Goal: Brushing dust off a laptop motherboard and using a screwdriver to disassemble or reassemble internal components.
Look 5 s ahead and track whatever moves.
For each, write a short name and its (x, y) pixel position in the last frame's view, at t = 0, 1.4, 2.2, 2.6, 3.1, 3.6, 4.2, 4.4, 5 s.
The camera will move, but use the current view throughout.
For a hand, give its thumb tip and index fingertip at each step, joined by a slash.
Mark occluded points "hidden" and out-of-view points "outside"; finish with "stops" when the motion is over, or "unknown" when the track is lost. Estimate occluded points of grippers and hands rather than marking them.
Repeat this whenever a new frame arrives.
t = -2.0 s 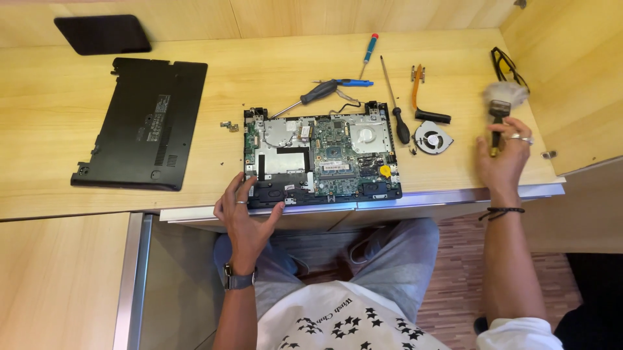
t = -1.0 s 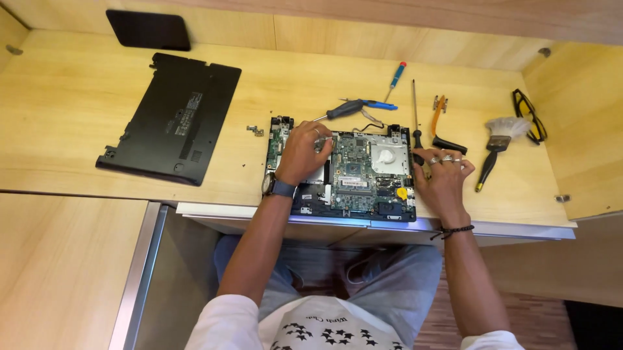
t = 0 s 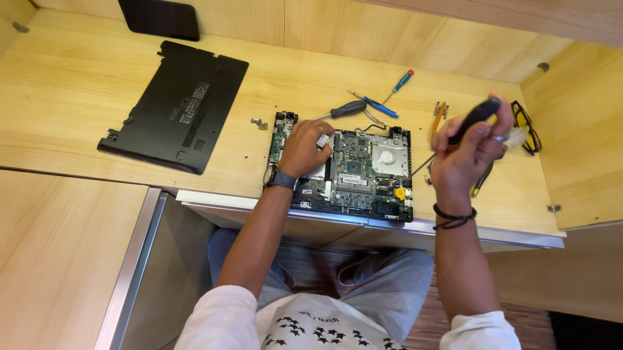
long black-handled screwdriver: (451, 143) (373, 88) (340, 87) (355, 86) (353, 84) (350, 86) stops
right hand: (488, 123)/(494, 102) (389, 74)/(406, 49) (353, 62)/(337, 58) (376, 61)/(350, 69) (370, 61)/(342, 67) (367, 59)/(347, 72) (358, 67)/(349, 62) (359, 63)/(344, 69) (363, 65)/(353, 64)

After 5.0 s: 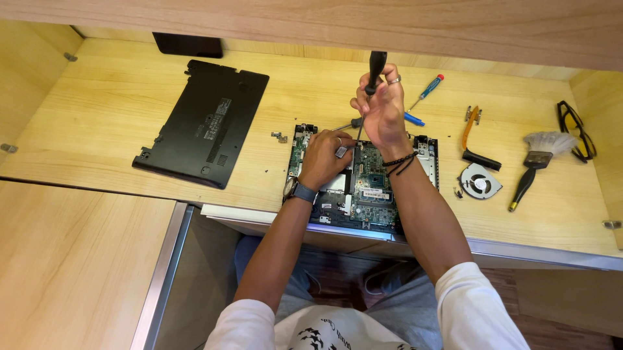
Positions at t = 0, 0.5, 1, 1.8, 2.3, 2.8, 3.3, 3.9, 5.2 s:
long black-handled screwdriver: (369, 95) (373, 90) (447, 111) (460, 148) (456, 153) (457, 153) (426, 102) (390, 102) (393, 99)
right hand: (383, 77)/(374, 76) (386, 75)/(366, 73) (433, 103)/(432, 97) (448, 142)/(450, 136) (442, 145)/(444, 139) (443, 146)/(446, 139) (442, 98)/(432, 93) (402, 94)/(392, 93) (401, 89)/(392, 73)

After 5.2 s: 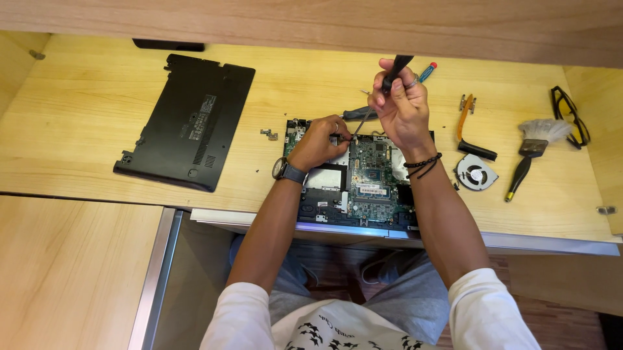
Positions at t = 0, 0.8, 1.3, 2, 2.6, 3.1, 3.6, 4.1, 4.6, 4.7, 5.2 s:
long black-handled screwdriver: (385, 91) (393, 88) (392, 88) (410, 76) (412, 80) (409, 82) (411, 82) (397, 87) (412, 87) (412, 88) (389, 109)
left hand: (349, 142)/(351, 140) (348, 141)/(352, 140) (347, 141)/(350, 140) (348, 143)/(351, 139) (284, 108)/(295, 100) (260, 170)/(265, 130) (277, 146)/(278, 140) (329, 128)/(334, 120) (347, 140)/(349, 138) stops
right hand: (393, 80)/(384, 63) (402, 79)/(395, 62) (400, 79)/(392, 64) (424, 67)/(417, 63) (427, 68)/(420, 66) (423, 72)/(416, 69) (425, 72)/(418, 69) (412, 77)/(403, 74) (430, 76)/(425, 74) (431, 77)/(426, 77) (418, 90)/(423, 81)

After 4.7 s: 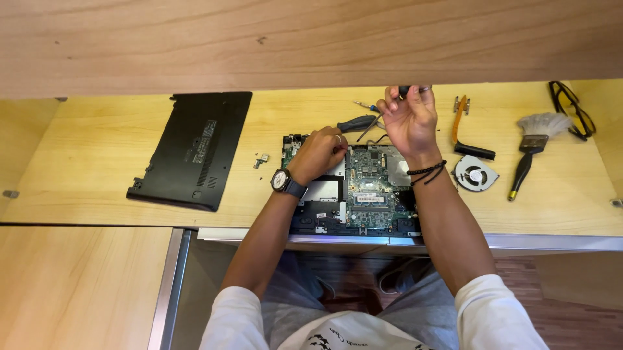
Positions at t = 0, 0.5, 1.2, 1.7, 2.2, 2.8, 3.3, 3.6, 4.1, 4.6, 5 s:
long black-handled screwdriver: (397, 97) (381, 119) (374, 111) (371, 111) (360, 109) (358, 111) (357, 111) (365, 119) (374, 118) (410, 99) (412, 94)
left hand: (344, 153)/(345, 149) (341, 153)/(347, 150) (341, 156)/(346, 152) (343, 156)/(347, 153) (350, 145)/(356, 138) (356, 144)/(357, 138) (354, 147)/(355, 142) (348, 154)/(352, 149) (354, 154)/(355, 148) (335, 154)/(338, 149) (290, 187)/(287, 185)
right hand: (414, 85)/(410, 86) (407, 98)/(411, 88) (384, 99)/(384, 84) (381, 101)/(378, 82) (366, 109)/(355, 93) (364, 104)/(353, 94) (354, 111)/(350, 99) (374, 102)/(372, 96) (388, 101)/(392, 90) (426, 80)/(424, 87) (420, 79)/(421, 83)

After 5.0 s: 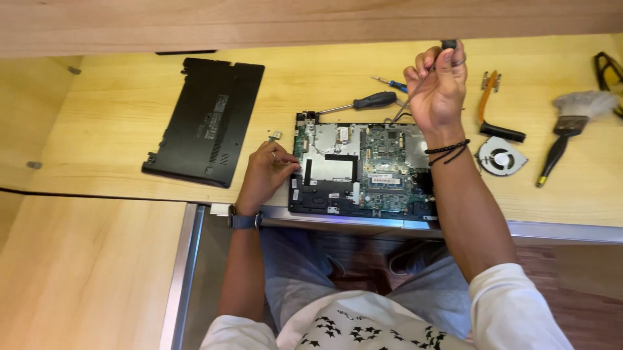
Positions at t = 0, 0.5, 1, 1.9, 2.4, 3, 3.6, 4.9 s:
long black-handled screwdriver: (433, 67) (428, 69) (478, 58) (442, 96) (432, 100) (461, 90) (457, 92) (428, 65)
left hand: (299, 165)/(297, 163) (300, 180)/(298, 173) (341, 147)/(344, 144) (386, 126)/(394, 132) (386, 126)/(387, 131) (379, 129)/(387, 131) (382, 132)/(389, 131) (445, 55)/(459, 54)
right hand: (444, 50)/(444, 54) (439, 52)/(442, 50) (501, 46)/(476, 55) (455, 96)/(437, 87) (446, 103)/(427, 91) (478, 88)/(462, 76) (472, 89)/(456, 79) (432, 82)/(417, 82)

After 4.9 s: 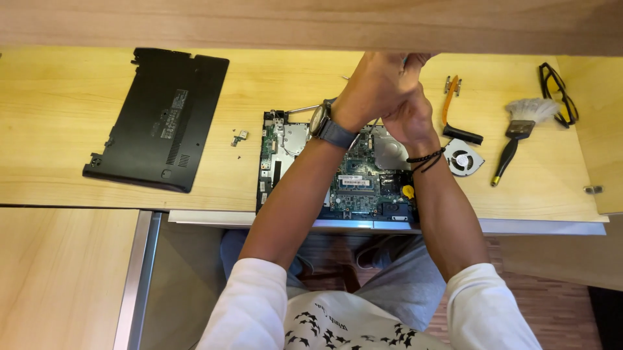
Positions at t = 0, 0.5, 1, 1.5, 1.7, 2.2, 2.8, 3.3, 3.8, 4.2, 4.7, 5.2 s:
long black-handled screwdriver: (403, 66) (416, 68) (418, 70) (410, 67) (410, 69) (410, 64) (415, 61) (402, 73) (254, 40) (205, 153) (185, 186) (160, 211)
left hand: (421, 57)/(434, 57) (430, 53)/(416, 72) (428, 62)/(425, 70) (443, 56)/(441, 49) (424, 57)/(410, 73) (432, 57)/(404, 72) (437, 60)/(404, 76) (415, 58)/(398, 75) (286, 50)/(301, 41) (253, 142)/(263, 139) (229, 191)/(231, 187) (138, 271)/(154, 257)
right hand: (406, 84)/(391, 82) (407, 81)/(390, 78) (411, 80)/(391, 75) (413, 78)/(391, 71) (415, 80)/(391, 72) (420, 77)/(393, 68) (426, 76)/(395, 63) (430, 74)/(396, 59) (370, 130)/(379, 133) (373, 134)/(376, 132) (376, 131)/(381, 135) (381, 130)/(387, 131)

